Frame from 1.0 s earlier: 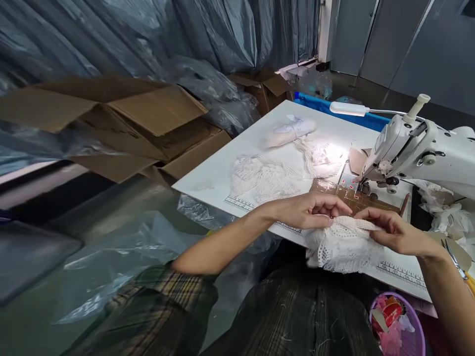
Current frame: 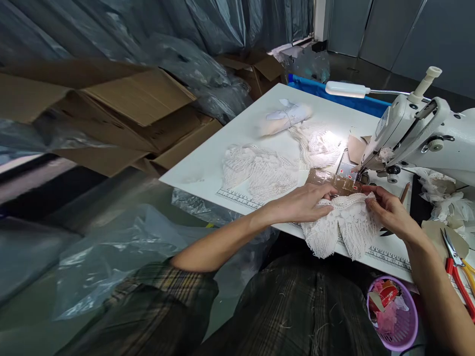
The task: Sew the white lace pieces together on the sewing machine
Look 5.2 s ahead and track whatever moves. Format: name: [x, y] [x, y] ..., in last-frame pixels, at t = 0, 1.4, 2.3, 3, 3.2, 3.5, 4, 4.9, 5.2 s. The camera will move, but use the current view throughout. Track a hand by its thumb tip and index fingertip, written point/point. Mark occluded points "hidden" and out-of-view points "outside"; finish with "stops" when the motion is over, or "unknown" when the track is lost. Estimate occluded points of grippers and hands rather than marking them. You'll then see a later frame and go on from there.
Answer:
stack of white lace pieces: [342, 223] [362, 238] [363, 238] [360, 237] [360, 237] [360, 237] [361, 237] [335, 226] [336, 228]
red and yellow handled scissors: [458, 269] [458, 269] [463, 275] [388, 268] [384, 267] [383, 270] [421, 268] [434, 251] [434, 251]
left hand: [332, 209]/[337, 195] [362, 233]/[367, 235] [360, 228]/[357, 224] [358, 230]/[358, 225] [358, 231]/[358, 226] [358, 230]/[358, 225] [362, 238]/[359, 224] [318, 215]/[316, 209] [317, 213]/[314, 212]

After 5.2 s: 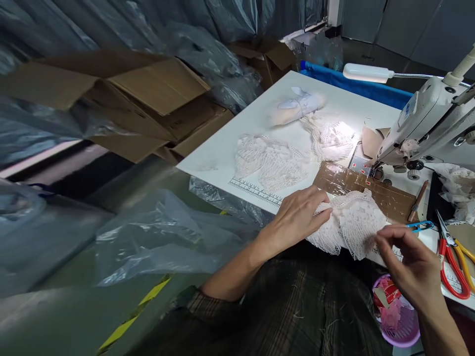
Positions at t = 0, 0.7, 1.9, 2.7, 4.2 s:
left hand: [328, 207]/[325, 206] [334, 216]/[340, 217] [331, 201]/[338, 191] [380, 212]/[390, 195] [375, 223]/[377, 220]
right hand: [377, 245]/[375, 242] [350, 213]/[345, 211] [370, 207]/[367, 195] [382, 207]/[378, 195] [382, 216]/[379, 222]

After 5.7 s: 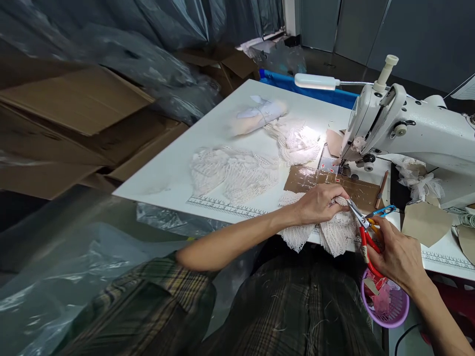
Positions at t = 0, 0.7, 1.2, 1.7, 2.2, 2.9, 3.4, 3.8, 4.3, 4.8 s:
red and yellow handled scissors: [367, 230] [396, 232] [404, 226] stops
left hand: [341, 203]/[346, 203] [352, 213]/[353, 195] [349, 223]/[360, 227] [349, 217]/[345, 218] [351, 219]/[344, 219] [352, 218]/[345, 217] [352, 218]/[346, 217] [352, 216]/[345, 216] [352, 215]/[343, 216] [357, 221]/[341, 209]
right hand: [370, 237]/[370, 221] [390, 237]/[397, 221] [378, 211]/[369, 202] [358, 225]/[355, 225] [355, 224]/[350, 223] [358, 222]/[352, 219] [357, 223]/[356, 226] [355, 223]/[352, 218] [383, 221]/[380, 216] [350, 236]/[346, 235]

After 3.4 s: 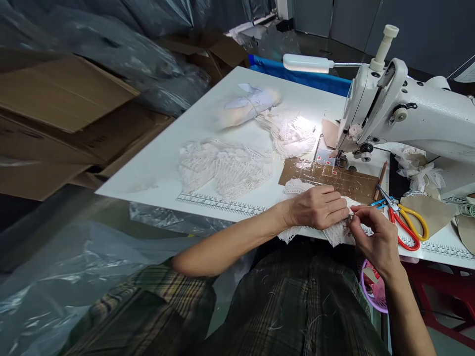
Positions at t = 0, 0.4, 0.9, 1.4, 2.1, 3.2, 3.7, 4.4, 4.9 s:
stack of white lace pieces: [321, 216] [321, 215] [321, 216] [318, 215] [326, 220] [218, 144] [219, 152] stops
stack of white lace pieces: [292, 133] [292, 133] [292, 133] [292, 133] [292, 133] [292, 133] [294, 134] [293, 249] [323, 212]
left hand: [349, 211]/[343, 211] [349, 209]/[342, 210] [349, 208]/[340, 209] [354, 214]/[338, 202] [324, 220]/[325, 196] [247, 146]/[249, 129] [269, 124]/[274, 127] [331, 228]/[323, 224] [310, 196]/[321, 182]
right hand: [355, 217]/[354, 219] [352, 216]/[349, 211] [381, 213]/[378, 208] [347, 229]/[344, 228] [357, 209]/[353, 198] unknown

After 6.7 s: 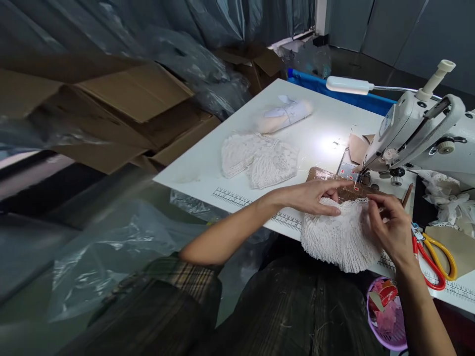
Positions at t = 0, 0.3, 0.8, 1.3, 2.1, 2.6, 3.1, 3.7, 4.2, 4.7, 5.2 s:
stack of white lace pieces: [341, 232] [342, 237] [343, 238] [346, 241] [351, 248] [355, 240] stops
red and yellow handled scissors: [429, 252] [429, 252] [429, 252] [429, 252] [429, 252] [424, 248] [410, 263] [379, 249] [386, 264] [380, 269] [376, 262]
left hand: [342, 213]/[357, 184] [343, 214]/[355, 197] [343, 222]/[355, 215] [348, 226]/[356, 225] [356, 225]/[351, 223] [351, 218]/[347, 214] [349, 220]/[348, 219] stops
right hand: [371, 201]/[365, 195] [345, 205]/[342, 209] [353, 204]/[349, 211] [357, 224]/[352, 226] [359, 219]/[359, 225] [423, 257]/[427, 240] [401, 257]/[405, 231] [377, 245]/[375, 235] [366, 253]/[370, 282] [362, 260]/[365, 266] [375, 261]/[375, 260]

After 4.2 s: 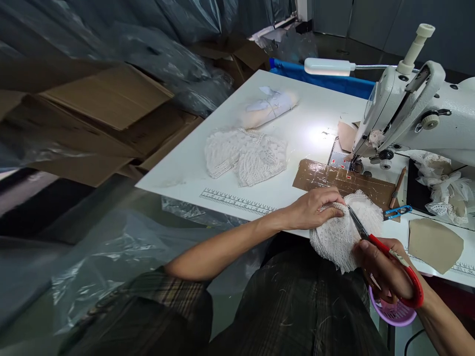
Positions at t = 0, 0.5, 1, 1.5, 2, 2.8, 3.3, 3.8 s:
stack of white lace pieces: [345, 230] [346, 229] [346, 228] [349, 228] [324, 222] [322, 218] [315, 216] [315, 222]
red and yellow handled scissors: [377, 247] [372, 253] [369, 246] [414, 239] [408, 233] stops
left hand: [345, 211]/[343, 210] [343, 211]/[342, 209] [343, 211]/[343, 210] [339, 214]/[344, 195] [315, 201]/[315, 187] [317, 200]/[322, 207] [315, 206]/[320, 211] [306, 203]/[311, 200]
right hand: [359, 239]/[365, 266] [357, 246]/[361, 251] [370, 245]/[370, 245] [400, 236]/[413, 219] [346, 209]/[342, 204] [334, 191]/[325, 186] [327, 207]/[322, 206] [324, 218]/[322, 192]

